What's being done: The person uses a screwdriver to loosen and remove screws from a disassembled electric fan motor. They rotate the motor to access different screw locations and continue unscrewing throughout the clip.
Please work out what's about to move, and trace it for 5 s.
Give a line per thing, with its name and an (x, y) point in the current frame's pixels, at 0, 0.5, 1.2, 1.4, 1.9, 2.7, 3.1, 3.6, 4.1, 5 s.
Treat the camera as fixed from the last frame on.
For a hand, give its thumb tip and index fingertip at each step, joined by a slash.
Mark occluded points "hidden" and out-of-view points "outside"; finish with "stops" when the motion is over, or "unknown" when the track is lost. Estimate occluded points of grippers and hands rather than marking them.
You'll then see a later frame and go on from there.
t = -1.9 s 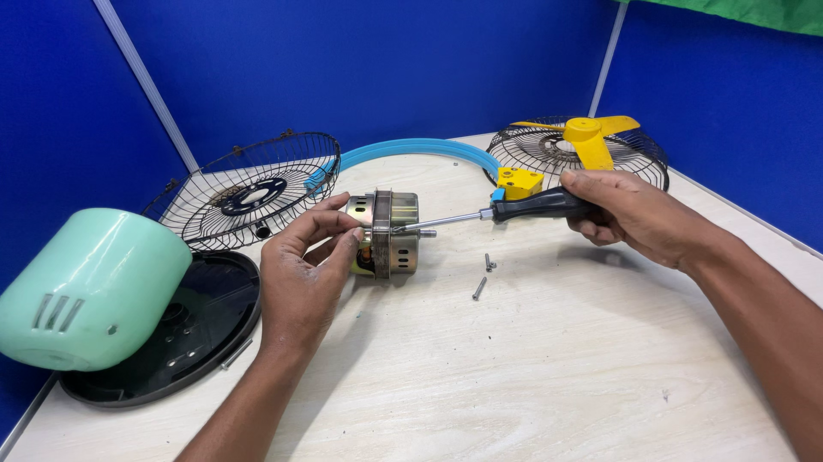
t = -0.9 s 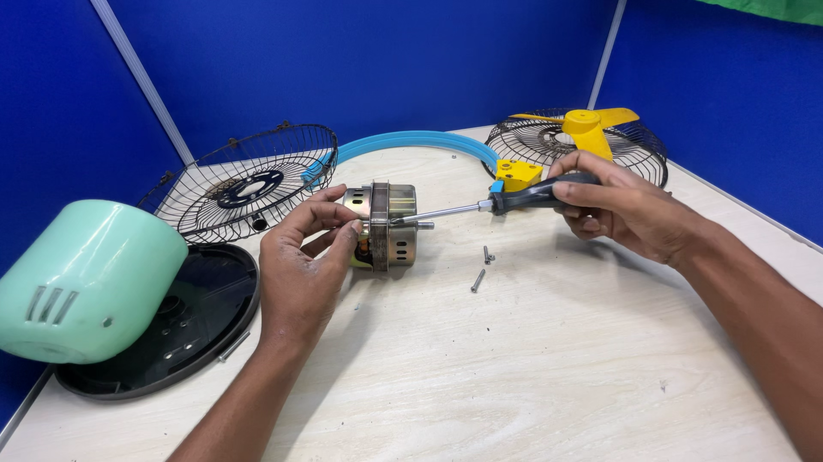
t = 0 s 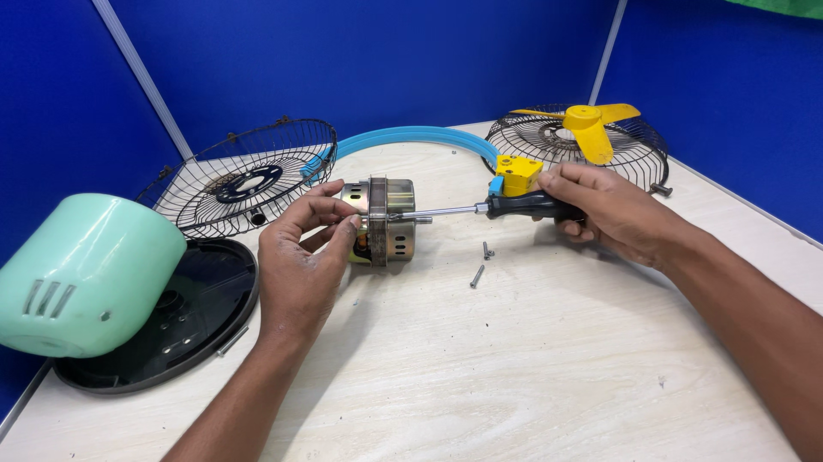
right hand: (543, 182)/(544, 203) (551, 198)/(551, 189) (548, 169)/(549, 197) (552, 178)/(551, 186) (553, 184)/(552, 189) (568, 181)/(556, 182) (560, 189)/(554, 182) (559, 189)/(556, 191) (550, 171)/(556, 201) (550, 161)/(555, 183)

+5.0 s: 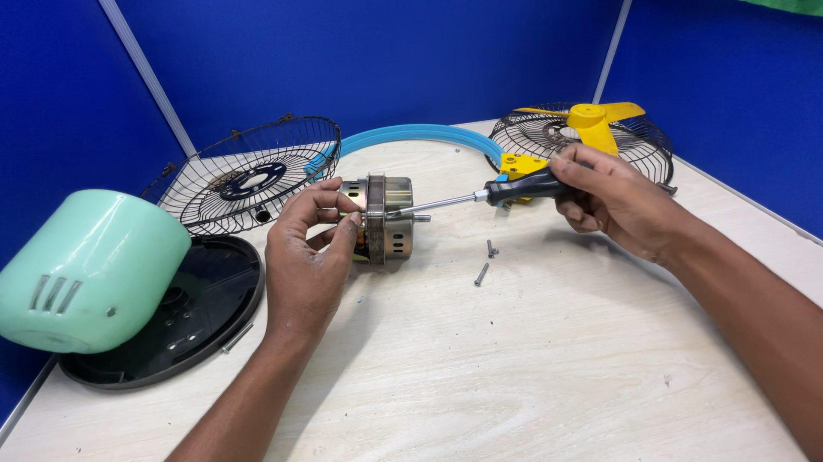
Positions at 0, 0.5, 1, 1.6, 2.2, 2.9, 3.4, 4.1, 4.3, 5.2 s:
right hand: (556, 159)/(561, 182) (549, 166)/(553, 189) (539, 182)/(545, 213) (541, 201)/(542, 196) (553, 191)/(551, 180) (545, 171)/(541, 205) (541, 175)/(540, 204) (549, 179)/(547, 181) (536, 181)/(532, 206) (559, 175)/(556, 167)

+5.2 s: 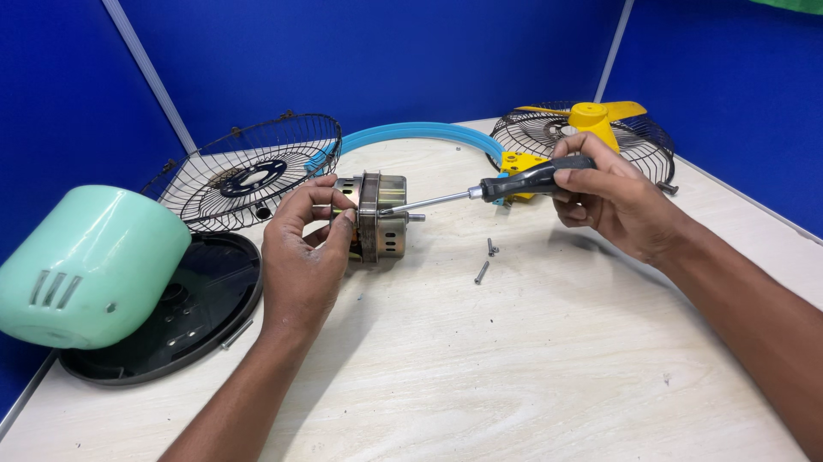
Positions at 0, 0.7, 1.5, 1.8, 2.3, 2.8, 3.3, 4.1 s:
right hand: (562, 173)/(559, 166) (550, 166)/(547, 185) (547, 171)/(547, 190) (552, 162)/(551, 196) (557, 161)/(554, 187) (562, 183)/(556, 171) (556, 160)/(561, 185) (543, 180)/(541, 190)

